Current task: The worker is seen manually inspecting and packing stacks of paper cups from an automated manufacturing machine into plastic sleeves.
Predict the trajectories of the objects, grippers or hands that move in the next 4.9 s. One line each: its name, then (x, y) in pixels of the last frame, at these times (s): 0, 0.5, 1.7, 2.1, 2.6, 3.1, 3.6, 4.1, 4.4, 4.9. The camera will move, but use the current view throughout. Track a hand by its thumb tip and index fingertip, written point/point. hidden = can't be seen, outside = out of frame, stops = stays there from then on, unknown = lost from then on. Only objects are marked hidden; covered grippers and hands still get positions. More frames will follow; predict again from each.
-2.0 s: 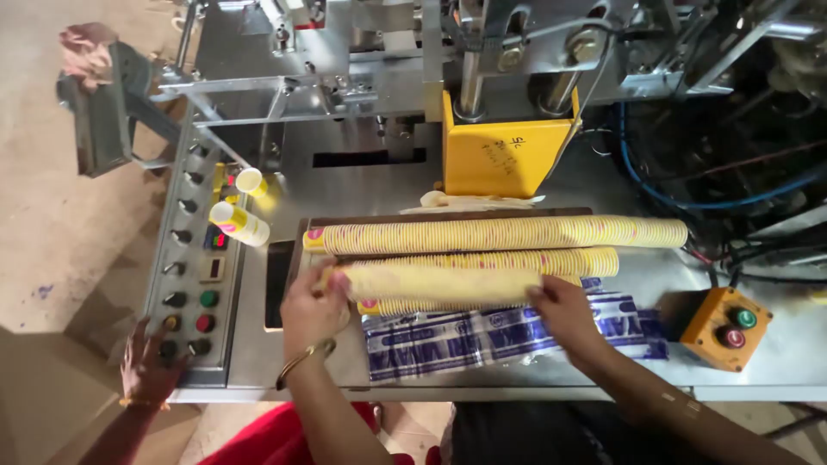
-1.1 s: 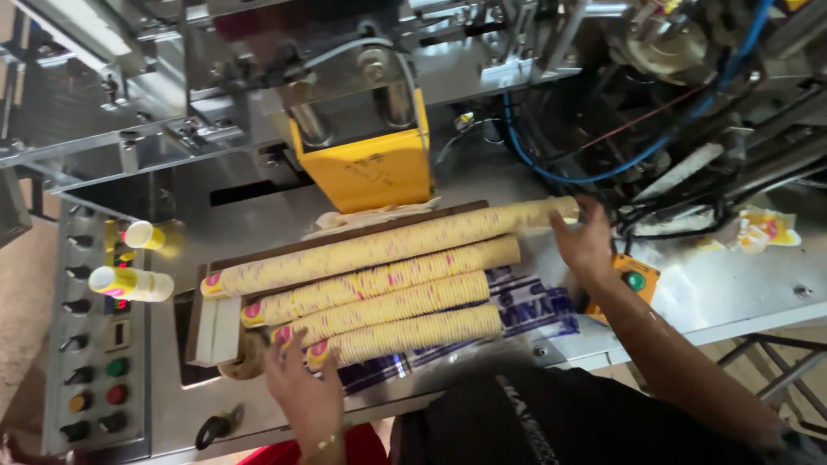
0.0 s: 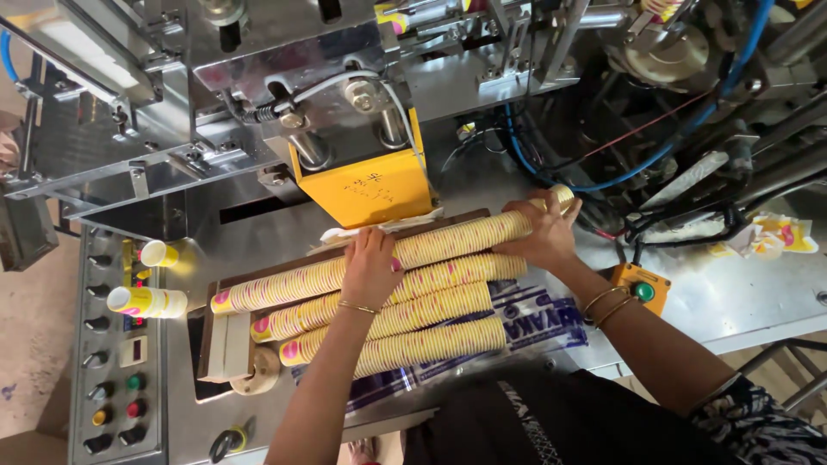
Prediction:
long stack of yellow paper cups: (368, 262) (305, 278) (308, 279) (294, 285) (293, 286) (282, 283) (288, 287) stops
long stack of yellow paper cups: hidden (506, 213) (418, 318) stops
short stack of yellow paper cups: hidden hidden hidden hidden (378, 257) (531, 217) (549, 286) (544, 269) stops
clear purple-printed plastic sleeve: (514, 327) (514, 327) (514, 327) (514, 327) (514, 327) (514, 327) (514, 327) (514, 327) (438, 372) (423, 378)
left hand: (396, 265)/(392, 240) (415, 264)/(403, 232) (336, 295)/(324, 270) (350, 290)/(339, 259) (365, 284)/(355, 254) (342, 288)/(322, 256) (326, 349)/(317, 332) (369, 397)/(361, 391) (355, 408)/(355, 391) (356, 403)/(358, 378)
right hand: (496, 251)/(507, 210) (514, 232)/(529, 190) (419, 257)/(427, 248) (372, 270)/(389, 275) (370, 271)/(386, 268) (533, 231)/(555, 227) (556, 296)/(573, 290) (547, 335)/(540, 317) (524, 362)/(520, 342) (459, 379)/(449, 355)

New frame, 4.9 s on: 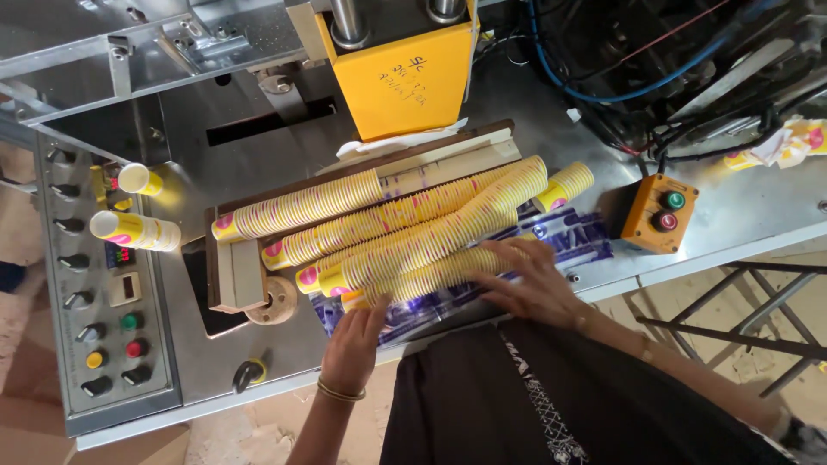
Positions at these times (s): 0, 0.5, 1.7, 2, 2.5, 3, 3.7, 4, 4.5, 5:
long stack of yellow paper cups: (437, 274) (437, 276) (471, 344) stops
clear purple-printed plastic sleeve: (439, 301) (420, 321) (248, 364) outside (331, 329) (397, 277) (448, 248) (441, 252) (437, 201) (435, 202)
left hand: (376, 325)/(378, 300) (340, 331)/(343, 317) (145, 369)/(132, 371) outside (258, 360)/(228, 345) (240, 270)/(266, 275) (367, 249)/(357, 237) (353, 232)/(346, 246) (439, 239)/(416, 242) (444, 245)/(442, 207)
right hand: (485, 294)/(478, 268) (477, 321)/(459, 287) (396, 382)/(355, 349) (392, 371)/(352, 338) (373, 332)/(364, 318) (485, 261)/(484, 244) (533, 202)/(541, 221) (524, 216)/(526, 224) (461, 264)/(452, 231) (467, 240)/(463, 222)

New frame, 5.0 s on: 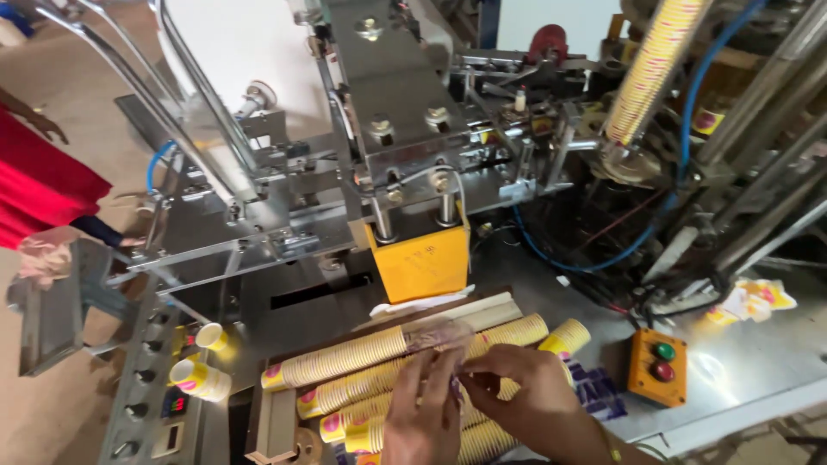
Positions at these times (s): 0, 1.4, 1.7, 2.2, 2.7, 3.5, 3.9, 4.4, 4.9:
long stack of yellow paper cups: (336, 359) (336, 359) (342, 356) hidden hidden outside outside (429, 453) (448, 463)
clear purple-printed plastic sleeve: (446, 355) (681, 368) (527, 378) (457, 412) (471, 436) outside (635, 441) (498, 358) (443, 316)
left hand: (452, 389)/(449, 355) (406, 423)/(400, 390) (287, 397)/(283, 367) unknown
right hand: (470, 385)/(466, 370) (685, 336)/(659, 314) (503, 321)/(494, 317) (414, 353)/(418, 366) (467, 416)/(479, 428) outside outside/(641, 437) (491, 344)/(521, 337) (445, 300)/(462, 296)

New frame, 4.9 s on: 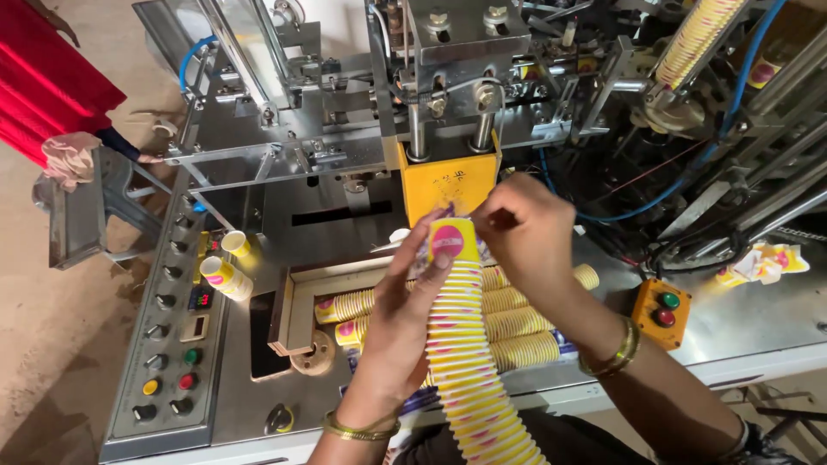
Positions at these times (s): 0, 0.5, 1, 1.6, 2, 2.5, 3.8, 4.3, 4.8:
long stack of yellow paper cups: (460, 355) (466, 352) (474, 345) (461, 343) (366, 374) (322, 399) (370, 362) (346, 405) (330, 434)
clear purple-printed plastic sleeve: (468, 226) (457, 217) (416, 201) (459, 340) (372, 368) (334, 402) (359, 390) (343, 416) (332, 434)
left hand: (445, 258)/(443, 222) (443, 260)/(436, 224) (443, 268)/(430, 227) (438, 417)/(433, 416) (339, 386)/(315, 388) (297, 384)/(284, 376) unknown
right hand: (469, 215)/(486, 211) (477, 208)/(490, 203) (484, 251)/(497, 252) (563, 422)/(594, 418) (404, 355)/(421, 348) (348, 360)/(355, 358) (324, 425)/(317, 424) (340, 411)/(341, 407) (338, 442)/(325, 418)

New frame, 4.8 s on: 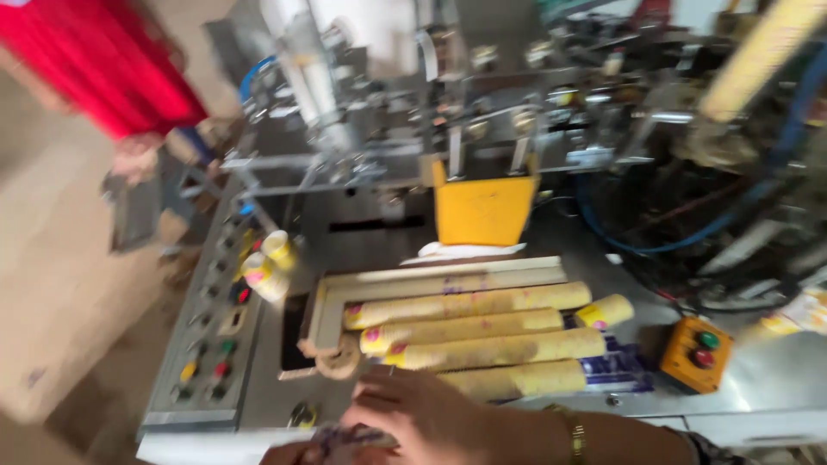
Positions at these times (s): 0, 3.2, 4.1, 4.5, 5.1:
long stack of yellow paper cups: (468, 305) (447, 304) (430, 284) (435, 292) (396, 297)
left hand: (313, 444)/(315, 441) (359, 328)/(366, 298) (322, 331)/(308, 308) (365, 325)/(347, 299) (465, 298)/(457, 271)

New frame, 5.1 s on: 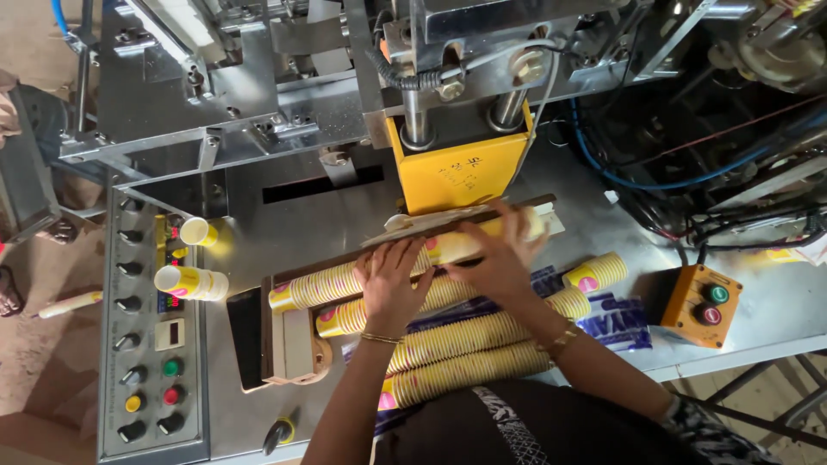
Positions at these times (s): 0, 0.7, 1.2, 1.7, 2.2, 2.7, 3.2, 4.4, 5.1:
long stack of yellow paper cups: (468, 372) (468, 372) (468, 372) (486, 367) (475, 343) (476, 344) (476, 344) (476, 344) (467, 354)
long stack of yellow paper cups: (426, 296) (426, 296) (450, 288) (463, 287) stops
short stack of yellow paper cups: (485, 236) (602, 255) (573, 244) hidden hidden hidden hidden hidden hidden
clear purple-printed plastic sleeve: (601, 325) (601, 325) (601, 325) (590, 329) (532, 360) (534, 356) (561, 359) (566, 331) (565, 369)
left hand: (432, 268)/(419, 238) (420, 308)/(418, 283) (425, 309)/(430, 277) (488, 381)/(497, 358) (481, 377)/(489, 358) (508, 385)/(500, 355) (502, 383)/(504, 361) (593, 324)/(578, 310) (520, 381)/(532, 360)
right hand: (455, 269)/(468, 228) (566, 278)/(588, 239) (534, 285)/(540, 246) (614, 343)/(608, 330) (611, 349)/(616, 347) (624, 332)/(617, 326) (618, 334)/(620, 320) (507, 389)/(564, 315) (585, 344)/(586, 326)

